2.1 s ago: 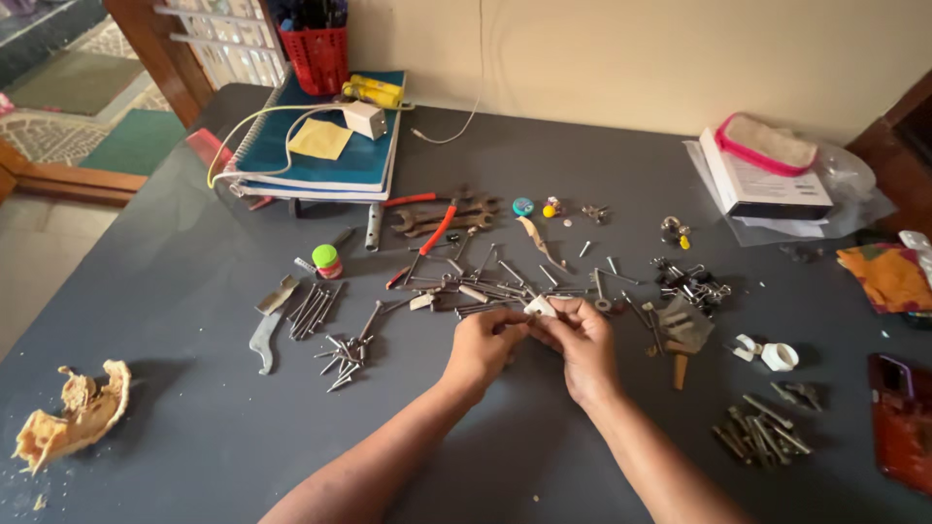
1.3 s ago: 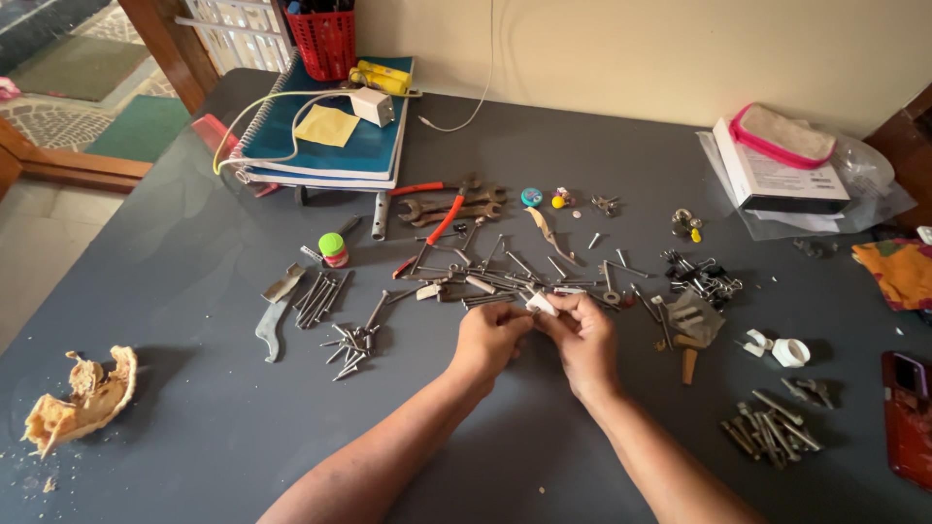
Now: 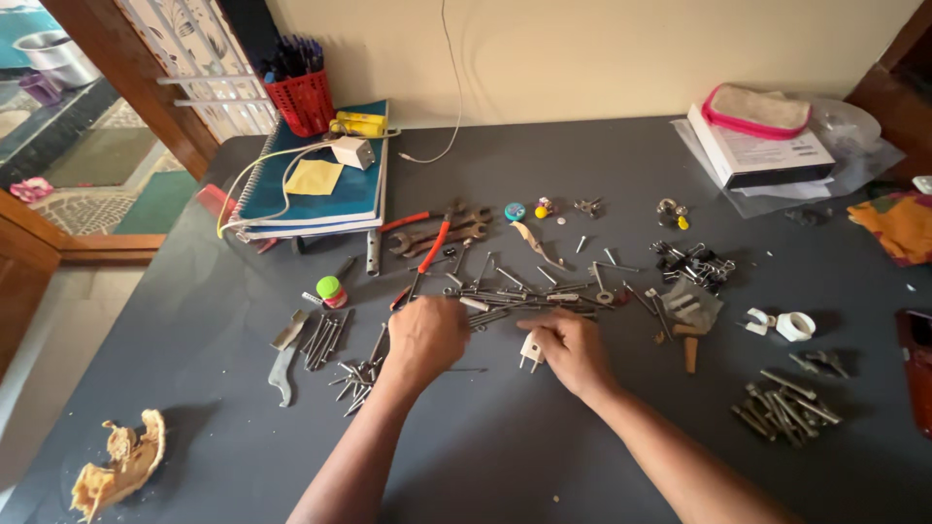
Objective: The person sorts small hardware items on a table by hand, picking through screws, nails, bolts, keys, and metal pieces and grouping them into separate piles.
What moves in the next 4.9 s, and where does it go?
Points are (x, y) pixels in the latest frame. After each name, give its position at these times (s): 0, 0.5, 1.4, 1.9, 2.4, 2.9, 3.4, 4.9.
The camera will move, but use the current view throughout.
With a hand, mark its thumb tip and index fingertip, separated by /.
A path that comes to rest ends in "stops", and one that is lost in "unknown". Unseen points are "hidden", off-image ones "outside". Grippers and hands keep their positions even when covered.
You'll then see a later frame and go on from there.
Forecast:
left hand: (458, 335)/(460, 332) (500, 333)/(507, 299) (470, 333)/(479, 330) (462, 345)/(473, 346) (488, 334)/(518, 305) (503, 296)/(509, 293) (498, 285)/(498, 279) (462, 269)/(463, 264)
right hand: (538, 331)/(524, 326) (545, 331)/(541, 332) (563, 315)/(557, 304) (585, 303)/(588, 296) (626, 288)/(614, 286) (601, 298)/(586, 295) (584, 301)/(574, 290) (569, 296)/(566, 290)

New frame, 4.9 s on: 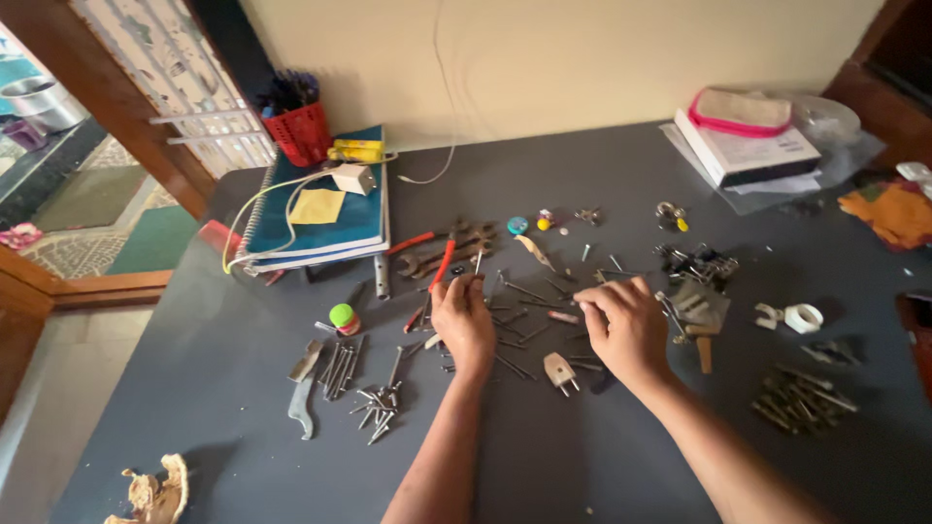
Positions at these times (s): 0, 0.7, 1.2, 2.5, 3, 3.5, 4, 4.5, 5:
left hand: (475, 283)/(476, 278) (474, 282)/(472, 276) (456, 272)/(452, 254) (338, 349)/(330, 340) (366, 337)/(360, 332) (334, 327)/(325, 329) (326, 368)/(313, 359) (358, 383)/(344, 367) (349, 377)/(339, 367)
right hand: (585, 301)/(582, 296) (534, 279)/(536, 279) (511, 258)/(519, 257) (439, 331)/(447, 326) (443, 334)/(451, 331) (442, 334)/(449, 332) (445, 336)/(451, 333) stops

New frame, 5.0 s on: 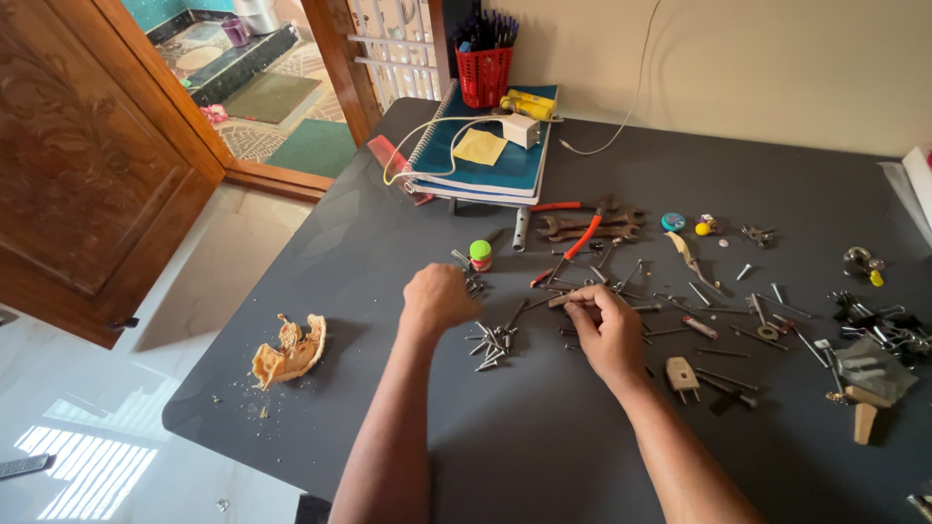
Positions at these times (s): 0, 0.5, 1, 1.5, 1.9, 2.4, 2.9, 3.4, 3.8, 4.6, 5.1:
left hand: (464, 306)/(458, 294) (440, 254)/(448, 246) (455, 282)/(451, 266) (441, 301)/(442, 288) (466, 322)/(457, 291) (474, 297)/(482, 289) (513, 292)/(517, 287) (540, 298)/(555, 289) (543, 295)/(550, 273) (444, 264)/(437, 266) (435, 288)/(434, 283)
right hand: (569, 304)/(573, 298) (567, 303)/(572, 298) (567, 305)/(572, 297) (568, 305)/(574, 297) (612, 285)/(620, 280) (665, 281)/(674, 274) (585, 304)/(583, 284) (615, 308)/(603, 307) (637, 301)/(625, 293) (611, 302)/(598, 297) (614, 301)/(600, 298)

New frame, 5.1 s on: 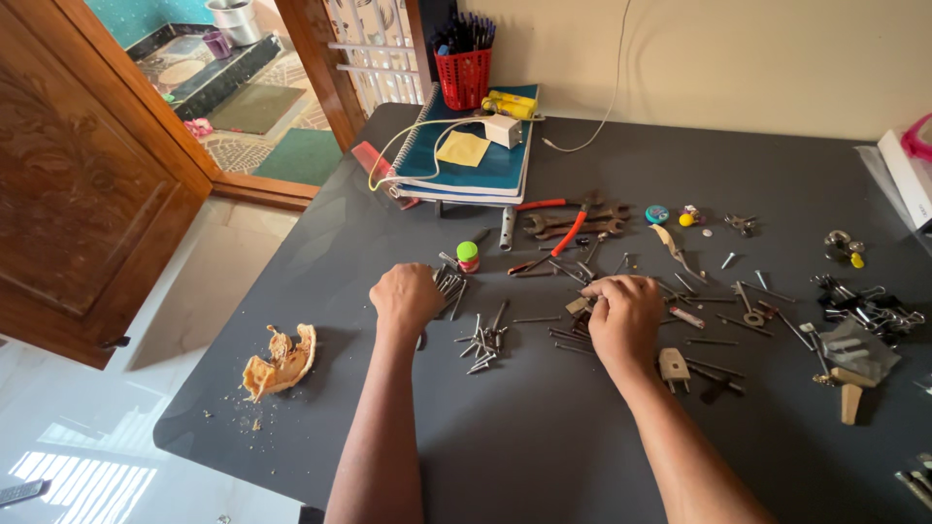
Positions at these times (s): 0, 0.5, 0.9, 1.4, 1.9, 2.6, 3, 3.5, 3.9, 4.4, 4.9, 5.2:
left hand: (426, 290)/(425, 284) (444, 299)/(440, 291) (448, 299)/(443, 292) (534, 317)/(533, 313) (459, 278)/(455, 277) (441, 287)/(439, 286) (565, 328)/(565, 319) (583, 327)/(580, 324) (599, 342)/(603, 330) (584, 333)/(580, 326) (518, 296)/(525, 291) (510, 301)/(504, 304)
right hand: (604, 295)/(589, 292) (604, 295)/(591, 293) (603, 297)/(592, 293) (620, 287)/(614, 275) (617, 288)/(614, 276) (629, 285)/(627, 277) (621, 303)/(620, 298) (611, 340)/(612, 330) (621, 302)/(624, 298) (623, 294)/(626, 291) (606, 307)/(611, 298) (585, 330)/(589, 320)

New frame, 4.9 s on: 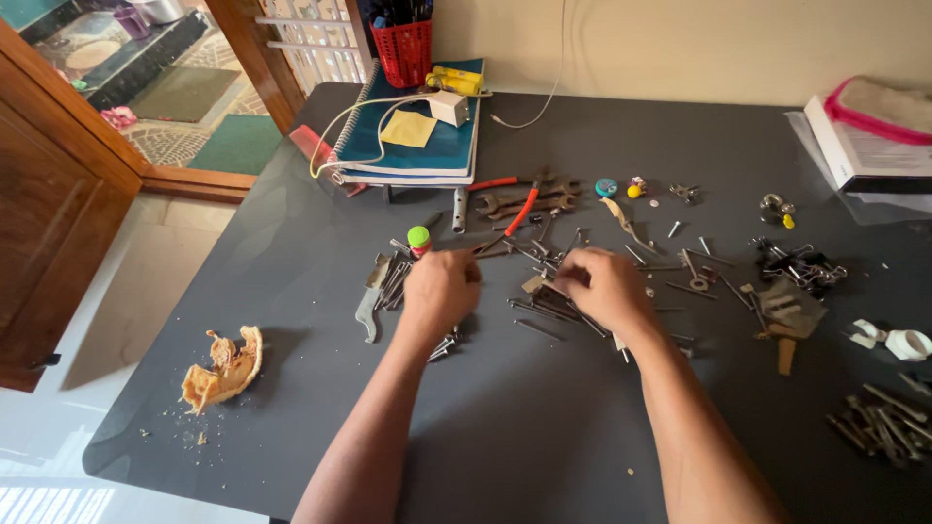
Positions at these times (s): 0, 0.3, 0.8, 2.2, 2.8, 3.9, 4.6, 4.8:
left hand: (471, 279)/(478, 273) (463, 284)/(458, 288) (497, 285)/(504, 283) (406, 275)/(398, 265) (487, 253)/(486, 247) (491, 274)/(488, 267) (397, 279)/(389, 276) (404, 276)/(395, 273)
right hand: (557, 282)/(562, 273) (538, 307)/(542, 296) (543, 294)/(543, 284) (542, 271)/(549, 271) (555, 265)/(562, 265) (513, 299)/(516, 292) (544, 267)/(546, 266) (551, 264)/(556, 265)

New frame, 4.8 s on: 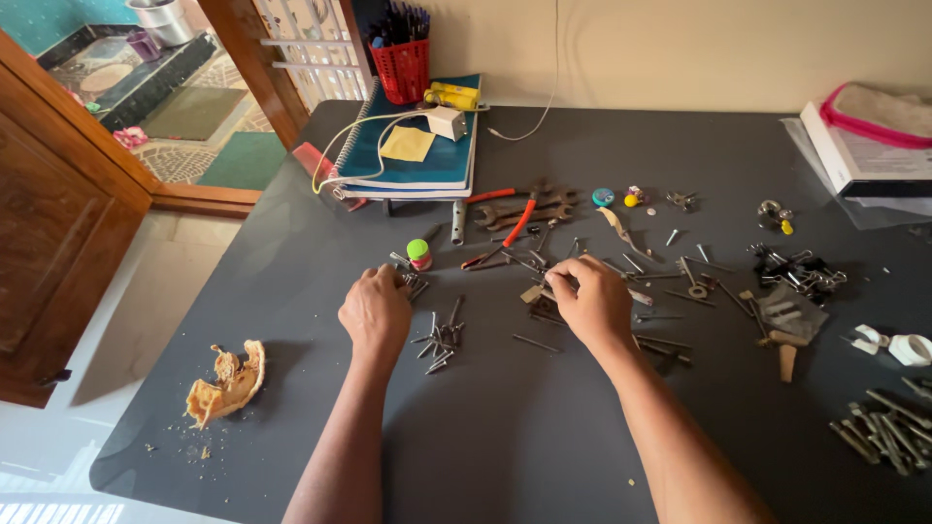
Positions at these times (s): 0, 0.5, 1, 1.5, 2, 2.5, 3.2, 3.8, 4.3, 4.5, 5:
long steel nail: (534, 344) (537, 343) (481, 290) hidden hidden hidden hidden hidden hidden hidden hidden
left hand: (406, 289)/(397, 287) (524, 346)/(521, 337) (470, 289)/(475, 280) (402, 278)/(397, 273) (404, 280)/(401, 276) (451, 280)/(449, 279) (495, 285)/(489, 287) (382, 284)/(389, 273) (390, 282)/(391, 275) (397, 282)/(395, 277) (415, 294)/(399, 280)
right hand: (551, 274)/(556, 276) (570, 263)/(579, 263) (550, 328)/(560, 316) (562, 325)/(568, 316) (562, 326)/(565, 320) (561, 334)/(565, 326) (525, 294)/(531, 292) (566, 272)/(572, 272) (560, 276)/(566, 275) stops

